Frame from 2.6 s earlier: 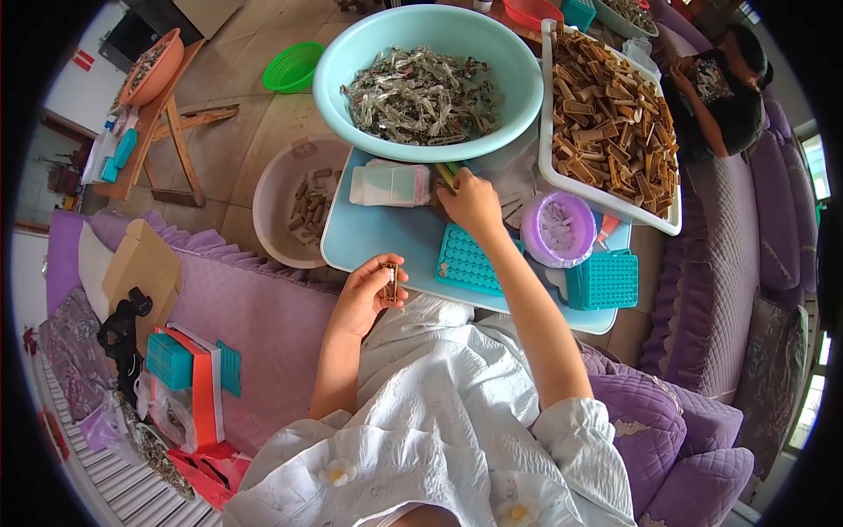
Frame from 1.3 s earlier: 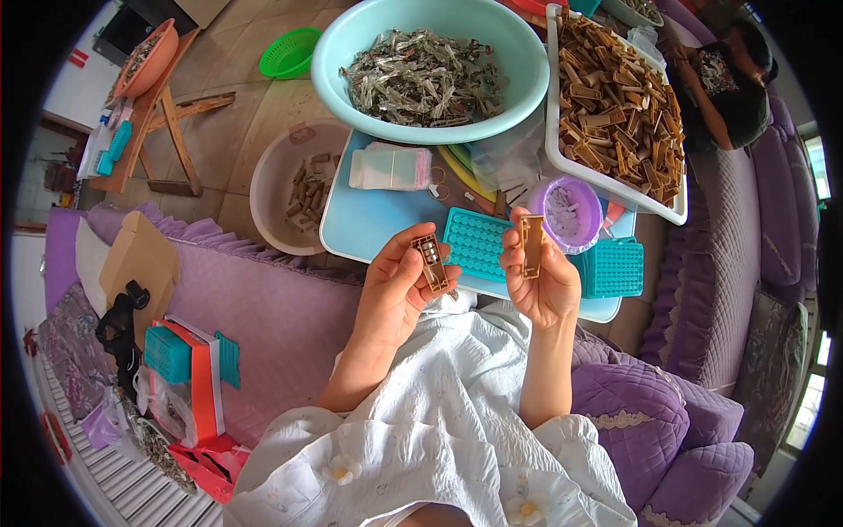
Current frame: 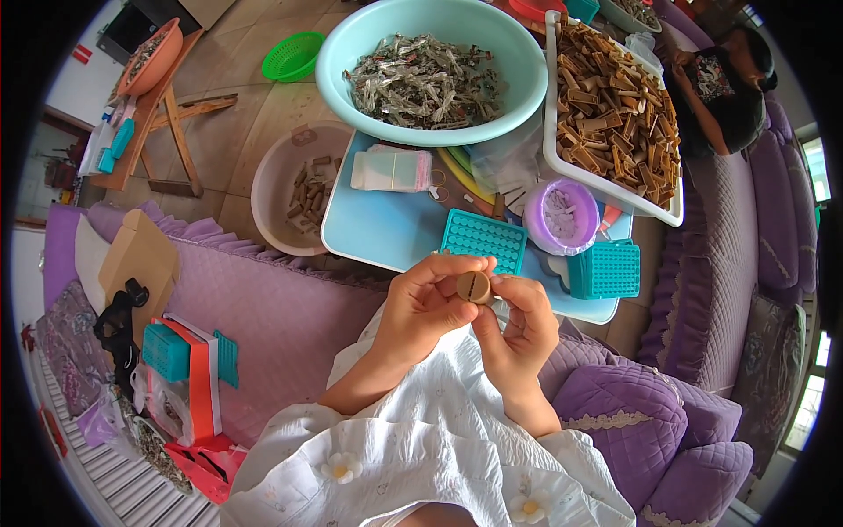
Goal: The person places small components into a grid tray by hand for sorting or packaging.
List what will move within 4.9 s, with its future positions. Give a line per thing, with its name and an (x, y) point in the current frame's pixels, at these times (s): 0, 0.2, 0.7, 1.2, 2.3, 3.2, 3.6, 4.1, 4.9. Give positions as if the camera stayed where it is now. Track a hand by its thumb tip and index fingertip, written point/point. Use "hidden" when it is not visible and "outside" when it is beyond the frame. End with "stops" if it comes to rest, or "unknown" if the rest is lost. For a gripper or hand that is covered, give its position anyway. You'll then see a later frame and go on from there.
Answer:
brown cork-shaped battery casing with wire: (468, 286) (469, 285) (462, 285) (405, 231) (417, 251) (469, 271) (481, 279) (494, 289) (502, 293)
left hand: (472, 311)/(474, 261) (474, 310)/(477, 260) (447, 282)/(487, 271) (390, 217)/(409, 223) (403, 235)/(431, 238) (454, 243)/(489, 255) (466, 251)/(499, 259) (480, 262)/(513, 269) (498, 286)/(516, 267)
right hand: (472, 305)/(494, 283) (469, 305)/(492, 283) (446, 308)/(469, 292) (506, 290)/(508, 286) (577, 212)/(576, 201) (511, 231)/(510, 233) (502, 259)/(504, 258) (505, 272)/(511, 271) (525, 271)/(519, 264)

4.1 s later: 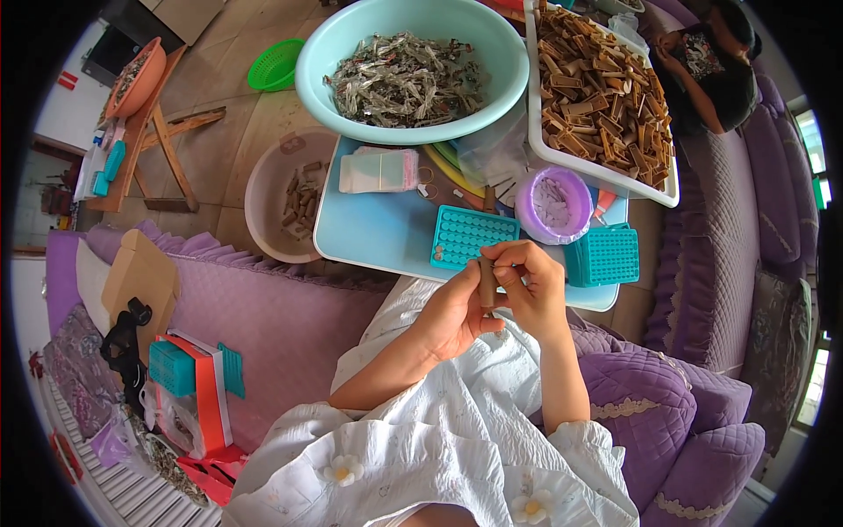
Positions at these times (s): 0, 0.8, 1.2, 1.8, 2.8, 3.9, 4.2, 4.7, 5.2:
left hand: (470, 257)/(506, 262) (488, 281)/(507, 259) (498, 313)/(504, 294) (493, 308)/(470, 273) (494, 303)/(477, 288) (308, 225)/(299, 231) (284, 205)/(281, 205) (283, 66)/(283, 63) (377, 47)/(377, 46)
right hand: (496, 265)/(502, 264) (515, 264)/(509, 257) (538, 285)/(485, 290) (508, 299)/(502, 269) (518, 281)/(489, 265) (607, 191)/(603, 184) (651, 167)/(651, 163) (676, 156)/(675, 144) (663, 120)/(662, 115)

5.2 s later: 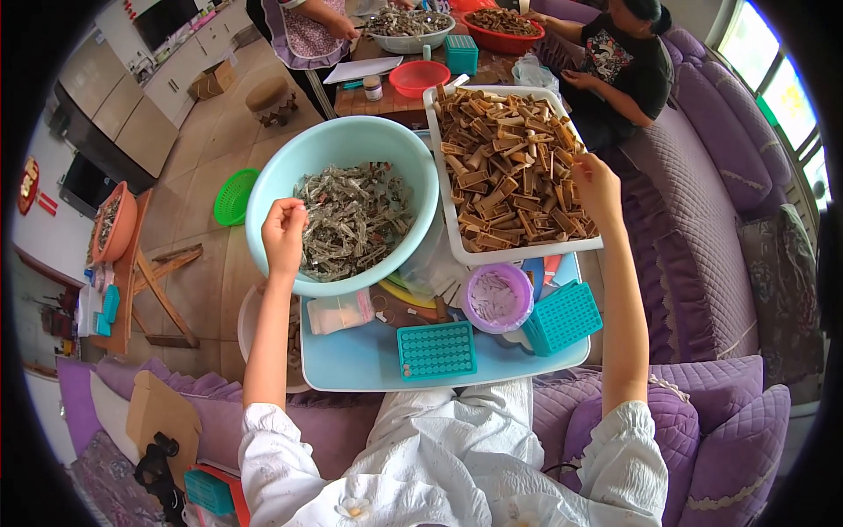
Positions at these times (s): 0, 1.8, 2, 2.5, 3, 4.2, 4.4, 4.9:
brown casing half shell: hidden (595, 245) (587, 252) (554, 269) (506, 300) (461, 347) (459, 351) (448, 362)
bundled silver wire light string: hidden hidden (332, 132) (424, 285) (479, 349) (453, 357) (450, 360) (453, 409)
left hand: (302, 207)/(303, 205) (366, 145)/(361, 137) (337, 130)/(337, 121) (417, 268)/(414, 260) (494, 359)/(497, 344) (458, 364)/(441, 354) (450, 368)/(438, 356) (443, 380)/(462, 342)
right hand: (579, 167)/(578, 160) (589, 250)/(577, 243) (579, 259)/(567, 253) (545, 278)/(532, 270) (499, 310)/(484, 300) (461, 362)/(452, 337) (457, 365)/(451, 339) (461, 365)/(440, 353)

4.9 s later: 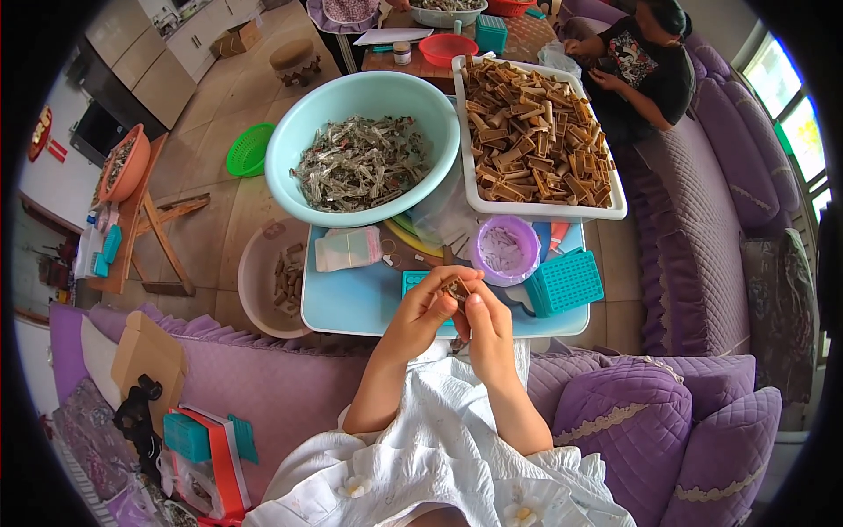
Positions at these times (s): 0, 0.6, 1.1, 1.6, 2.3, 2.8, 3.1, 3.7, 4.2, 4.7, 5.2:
brown casing half shell: (457, 289) (462, 296) (450, 296) (439, 295) (443, 295) (460, 294) (464, 301) (429, 299) (385, 317) (381, 318) (395, 318)
left hand: (453, 301)/(473, 271) (471, 312)/(475, 282) (454, 302)/(457, 284) (428, 297)/(439, 276) (436, 297)/(446, 278) (451, 293)/(461, 272) (468, 307)/(466, 280) (433, 303)/(434, 282) (385, 310)/(389, 297) (379, 313)/(386, 297) (396, 314)/(400, 298)
right hand: (470, 293)/(449, 282) (478, 285)/(453, 314) (461, 300)/(447, 294) (460, 308)/(463, 279) (469, 309)/(472, 283) (483, 308)/(475, 279) (472, 313)/(468, 289) (432, 312)/(431, 282) (431, 296)/(427, 287) (415, 311)/(411, 305) (403, 310)/(401, 304)

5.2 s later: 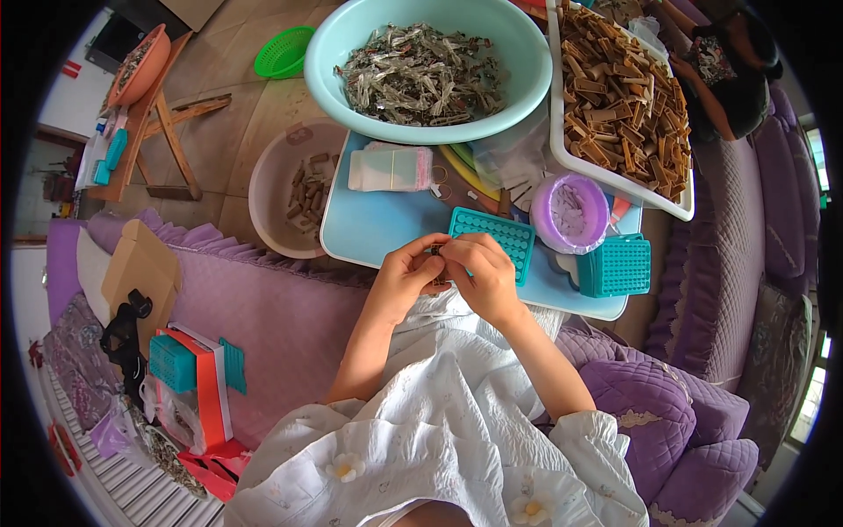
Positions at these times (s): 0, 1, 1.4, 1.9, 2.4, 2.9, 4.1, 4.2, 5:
brown casing half shell: (436, 262) (426, 264) (437, 263) (447, 265) (400, 268) (401, 265) hidden hidden (400, 268)
teal grid tray: (622, 266) (622, 266) (622, 266) (622, 266) (622, 266) (612, 266) (667, 283) (670, 268) (621, 265)
left hand: (439, 258)/(445, 239) (423, 256)/(437, 242) (441, 262)/(449, 240) (450, 268)/(459, 247) (402, 259)/(416, 252) (402, 256)/(415, 247) unknown
right hand: (451, 256)/(452, 250) (455, 267)/(453, 258) (465, 261)/(472, 248) (462, 271)/(463, 254) (489, 269)/(495, 223) (624, 283)/(627, 235) (678, 307)/(677, 287) (679, 298)/(676, 272) (617, 278)/(620, 270)

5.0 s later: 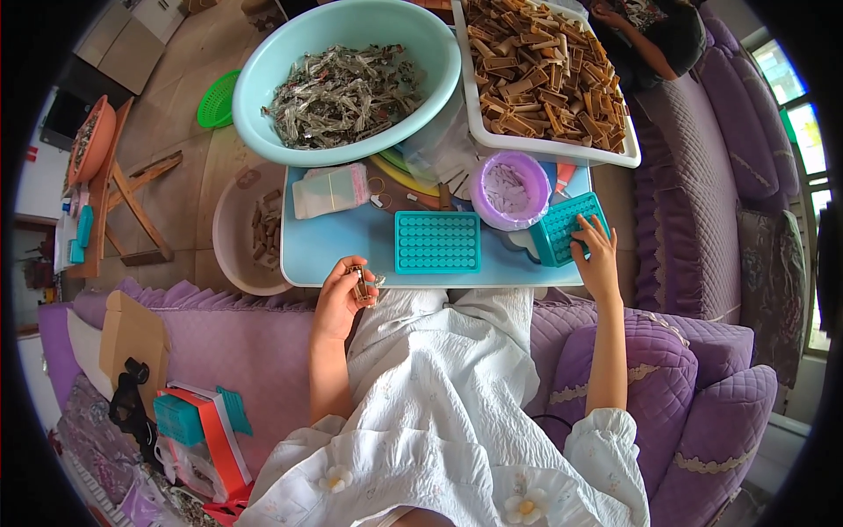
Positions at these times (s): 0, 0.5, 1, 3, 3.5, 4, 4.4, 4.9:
brown casing half shell: (358, 282) (356, 283) (340, 284) hidden (381, 288) (395, 294) (397, 296) (408, 298)
teal grid tray: (437, 241) (435, 240) (443, 219) (574, 223) stops
left hand: (355, 272)/(363, 261) (351, 274)/(359, 264) (336, 276)/(343, 264) unknown
right hand: (577, 242)/(578, 233) (446, 277)/(420, 216) (468, 269)/(464, 181) (556, 230)/(570, 206) (537, 246)/(537, 231) (485, 227)/(477, 206) (476, 225)/(472, 217) (475, 229)/(477, 227)

